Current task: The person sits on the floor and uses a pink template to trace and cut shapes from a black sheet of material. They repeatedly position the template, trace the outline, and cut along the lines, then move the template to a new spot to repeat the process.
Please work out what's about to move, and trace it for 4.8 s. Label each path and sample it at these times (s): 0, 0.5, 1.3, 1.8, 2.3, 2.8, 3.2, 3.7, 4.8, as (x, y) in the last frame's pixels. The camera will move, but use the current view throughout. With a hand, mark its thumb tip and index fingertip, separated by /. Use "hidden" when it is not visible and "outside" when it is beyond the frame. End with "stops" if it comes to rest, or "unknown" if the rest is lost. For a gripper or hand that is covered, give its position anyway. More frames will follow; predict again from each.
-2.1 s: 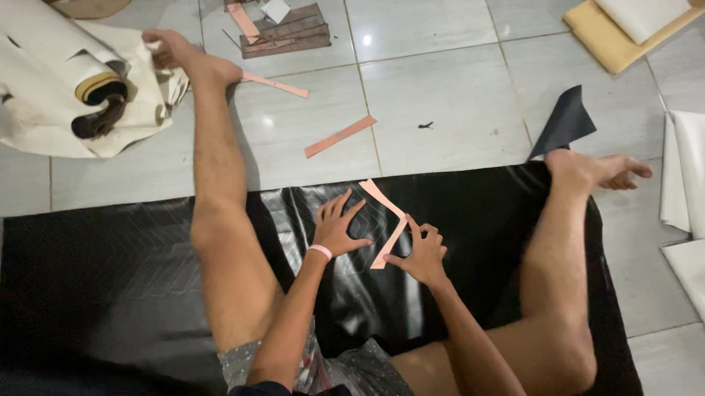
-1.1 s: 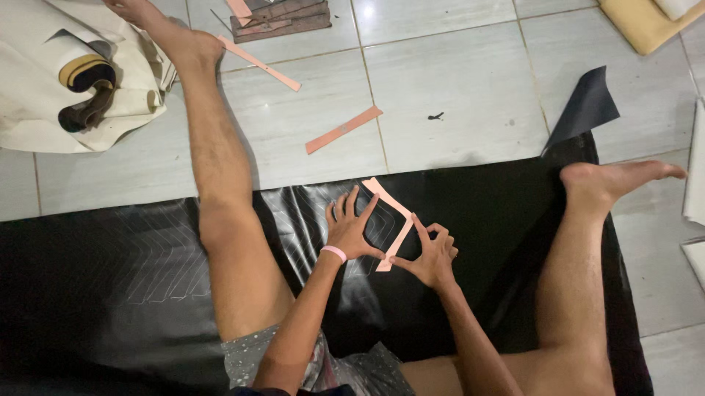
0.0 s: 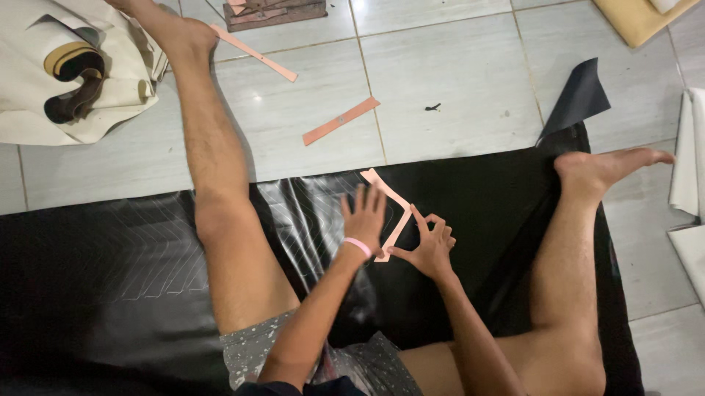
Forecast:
pink V-shaped template: (407, 210) (397, 192) (392, 188) (408, 200) (412, 208) (413, 206) (411, 207) (412, 207) (429, 207)
thin silver marking pen: hidden hidden (390, 177) (387, 165) (387, 166) (418, 220) (389, 258) (393, 256) hidden
left hand: (378, 259)/(378, 194) (411, 249)/(427, 206) (390, 247)/(422, 195) (406, 221)/(408, 194) (400, 227)/(405, 197) (390, 252)/(404, 201) (389, 251)/(402, 200) (390, 255)/(400, 199) (401, 251)/(404, 199)
right hand: (391, 254)/(415, 211) (389, 231)/(382, 221) (397, 184)/(390, 181) (397, 168)/(389, 161) (403, 167)/(392, 166) (428, 238)/(416, 232) (406, 266)/(390, 262) (409, 262)/(397, 258) (417, 250)/(443, 208)

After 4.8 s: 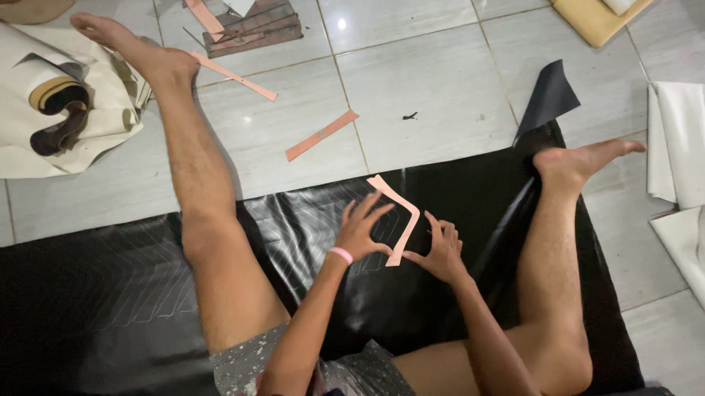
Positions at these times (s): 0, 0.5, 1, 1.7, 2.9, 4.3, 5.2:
pink V-shaped template: (414, 212) (422, 213) (422, 213) (422, 213) (422, 213) (422, 213) (402, 191)
left hand: (390, 257)/(391, 206) (219, 238)/(213, 229) (102, 314)/(73, 305) (157, 309)/(149, 289) (110, 325)/(106, 327) (337, 256)/(336, 245) (347, 263)/(350, 239)
right hand: (407, 256)/(430, 213) (426, 243)/(448, 221) (429, 241)/(446, 226) (377, 231)/(385, 214) (303, 293)/(293, 264) (352, 279)/(356, 255) (389, 239)/(414, 194)

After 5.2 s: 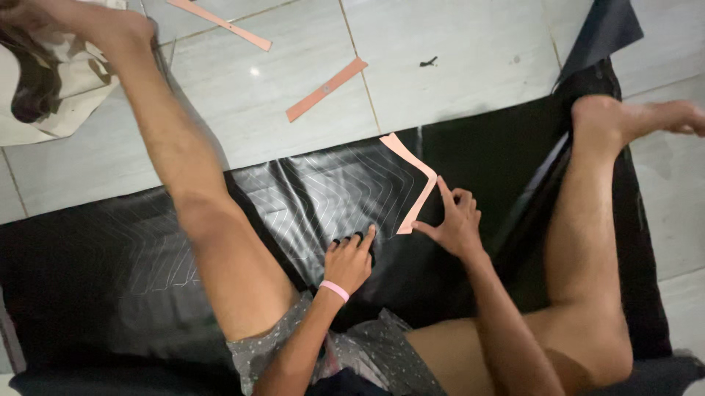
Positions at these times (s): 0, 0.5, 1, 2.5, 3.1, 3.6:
left hand: (367, 253)/(371, 227) (402, 220)/(395, 172) (404, 233)/(400, 161) (413, 221)/(436, 189) (416, 238)/(441, 211) (422, 240)/(446, 212)
right hand: (413, 227)/(442, 177) (412, 235)/(437, 187) (411, 235)/(435, 187) (459, 191)/(471, 178) (408, 238)/(402, 236) (414, 237)/(407, 232)

